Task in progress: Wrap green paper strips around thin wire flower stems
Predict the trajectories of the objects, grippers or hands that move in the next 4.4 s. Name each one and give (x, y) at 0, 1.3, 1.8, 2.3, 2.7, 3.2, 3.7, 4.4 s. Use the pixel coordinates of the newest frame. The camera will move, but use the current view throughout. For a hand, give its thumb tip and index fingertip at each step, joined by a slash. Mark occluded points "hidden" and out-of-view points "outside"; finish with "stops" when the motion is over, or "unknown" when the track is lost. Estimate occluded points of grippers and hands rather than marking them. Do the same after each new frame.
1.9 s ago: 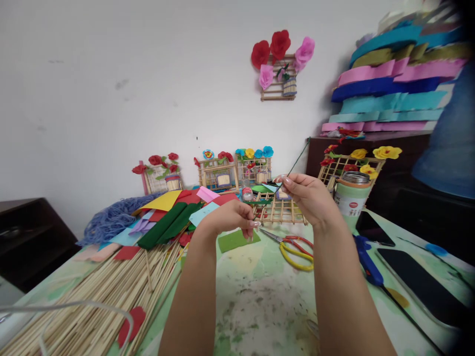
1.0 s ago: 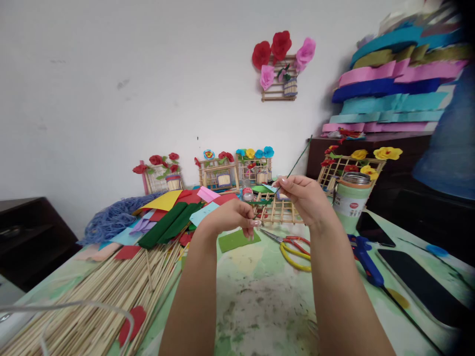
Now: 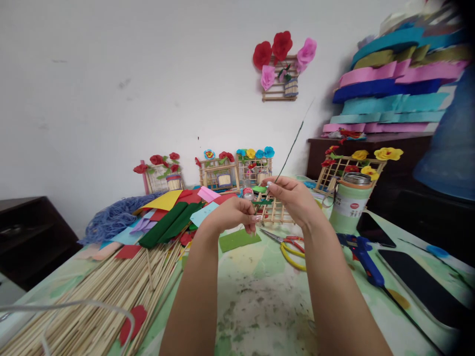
thin wire stem wrapped in green paper: (281, 171) (281, 181) (286, 185) (285, 182) (276, 193) (276, 195) (275, 203) (274, 212)
left hand: (265, 222)/(252, 220) (259, 226)/(250, 226) (249, 233)/(246, 230) (255, 237)/(251, 233) (272, 219)/(269, 221) (273, 219)/(268, 223) (281, 218)/(273, 220) (283, 227)/(273, 230)
right hand: (266, 186)/(264, 185) (276, 178)/(278, 187) (286, 172)/(290, 185) (281, 175)/(290, 188) (273, 182)/(281, 191) (275, 179)/(278, 188) (275, 181)/(278, 188) (277, 178)/(285, 188)

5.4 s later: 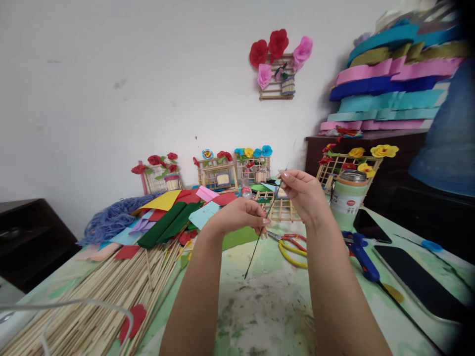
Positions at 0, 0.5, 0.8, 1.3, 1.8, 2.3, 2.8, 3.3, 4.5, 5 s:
thin wire stem wrapped in green paper: (269, 210) (268, 209) (268, 209) (267, 209) (266, 209) (272, 192) (290, 175) stops
left hand: (272, 224)/(266, 225) (270, 223)/(264, 224) (273, 223)/(265, 224) (270, 224)/(264, 226) (270, 223)/(264, 225) (271, 220)/(267, 221) (269, 208)/(267, 220) (266, 202)/(265, 212) (260, 201)/(255, 212) (259, 204)/(253, 216)
right hand: (281, 173)/(282, 177) (278, 182)/(275, 179) (276, 181)/(281, 185) (273, 182)/(273, 181) (269, 188)/(275, 192) (280, 175)/(285, 179) (286, 174)/(288, 183) (284, 171)/(285, 179) (292, 168)/(290, 175) (292, 169)/(297, 179)

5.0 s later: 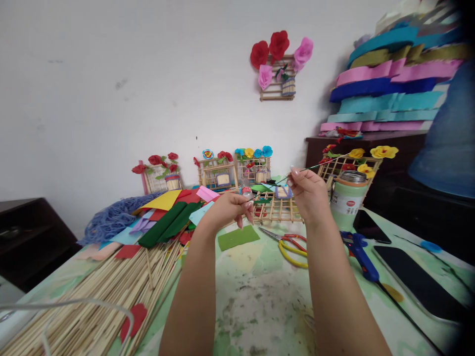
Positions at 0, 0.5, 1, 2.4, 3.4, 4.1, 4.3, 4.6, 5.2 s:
thin wire stem wrapped in green paper: (292, 174) (274, 189) (264, 191) (258, 219) (255, 223) (264, 241) (266, 242) (271, 238) (274, 241)
left hand: (260, 204)/(253, 216) (279, 204)/(276, 211) (260, 200)/(264, 208) (272, 195)/(270, 200) (273, 200)/(270, 204) (293, 216)/(290, 226) (295, 217)/(293, 227) (296, 215)/(294, 221) (298, 220)/(297, 233)
right hand: (292, 169)/(298, 179) (273, 184)/(281, 190) (274, 181)/(272, 177) (274, 176)/(275, 180) (278, 176)/(283, 175) (303, 198)/(296, 204) (307, 195)/(301, 200) (295, 185)/(295, 189) (305, 178)/(298, 194)

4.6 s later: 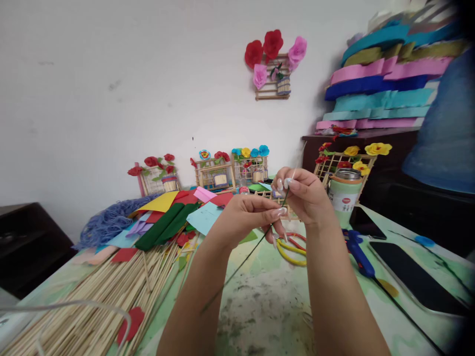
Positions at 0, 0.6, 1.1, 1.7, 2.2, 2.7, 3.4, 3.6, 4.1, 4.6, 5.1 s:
thin wire stem wrapped in green paper: (264, 236) (267, 239) (265, 237) (255, 216) (263, 231) (264, 231) (259, 226) (265, 224) (268, 210) (261, 216) (263, 221)
left hand: (289, 213)/(287, 219) (290, 217)/(290, 231) (288, 215)/(288, 224) (265, 202)/(261, 209) (278, 198)/(276, 206) (278, 200)/(277, 210) (278, 198)/(270, 203) (283, 203)/(280, 215) (277, 206)/(269, 215) (273, 202)/(267, 212) (274, 200)/(268, 209)
right hand: (287, 183)/(288, 187) (297, 175)/(291, 192) (288, 184)/(286, 196) (267, 173)/(268, 181) (272, 173)/(271, 181) (272, 184)/(268, 187) (268, 179)/(266, 184) (274, 179)/(273, 182) (271, 178)/(270, 182) (275, 179)/(269, 182) (275, 179)/(273, 180)

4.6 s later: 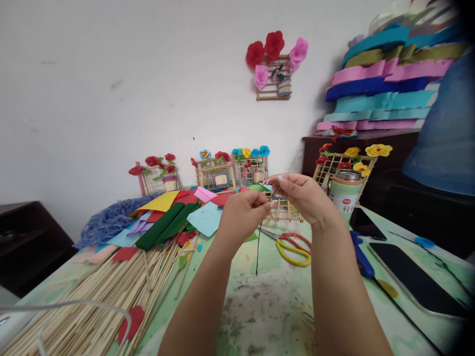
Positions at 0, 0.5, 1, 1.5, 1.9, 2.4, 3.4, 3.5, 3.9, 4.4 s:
thin wire stem wrapped in green paper: (263, 217) (265, 222) (264, 222) (265, 227) (264, 225) (262, 223) (260, 220) stops
left hand: (274, 203)/(268, 212) (275, 200)/(270, 210) (279, 198)/(268, 205) (282, 202)/(270, 209) (280, 202)/(269, 209) (279, 200)/(268, 208) (273, 197)/(266, 206) (271, 196)/(265, 205) (269, 194)/(263, 201) (272, 197)/(265, 205)
right hand: (277, 180)/(271, 183) (276, 179)/(274, 181) (275, 181)/(266, 174) (277, 180)/(270, 180) (271, 177)/(273, 184) (278, 177)/(273, 182) (274, 179)/(270, 179) (273, 178)/(270, 179) (275, 177)/(270, 177) (271, 180)/(261, 177)

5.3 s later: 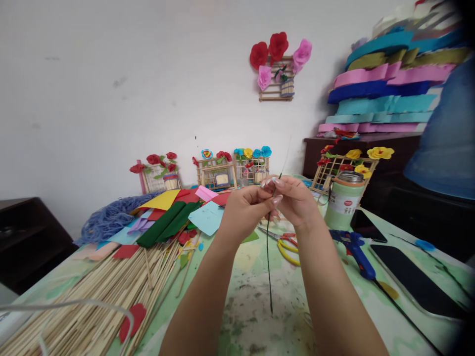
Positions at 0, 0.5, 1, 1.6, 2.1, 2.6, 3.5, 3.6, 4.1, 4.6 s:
thin wire stem wrapped in green paper: (267, 225) (267, 222) (240, 199) (244, 186) (247, 185) (244, 185) (239, 185) stops
left hand: (288, 198)/(275, 206) (251, 185)/(250, 183) (217, 166)/(219, 173) (224, 169)/(222, 174) (224, 170)/(224, 175) (212, 166)/(211, 173) (206, 166)/(206, 173) stops
right hand: (273, 183)/(271, 190) (260, 197)/(261, 204) (237, 208)/(238, 207) (245, 189)/(249, 192) (253, 187)/(252, 195) (255, 192)/(257, 194) (256, 195)/(262, 198) (257, 193)/(258, 196) (259, 189)/(265, 199) (257, 190)/(262, 196)

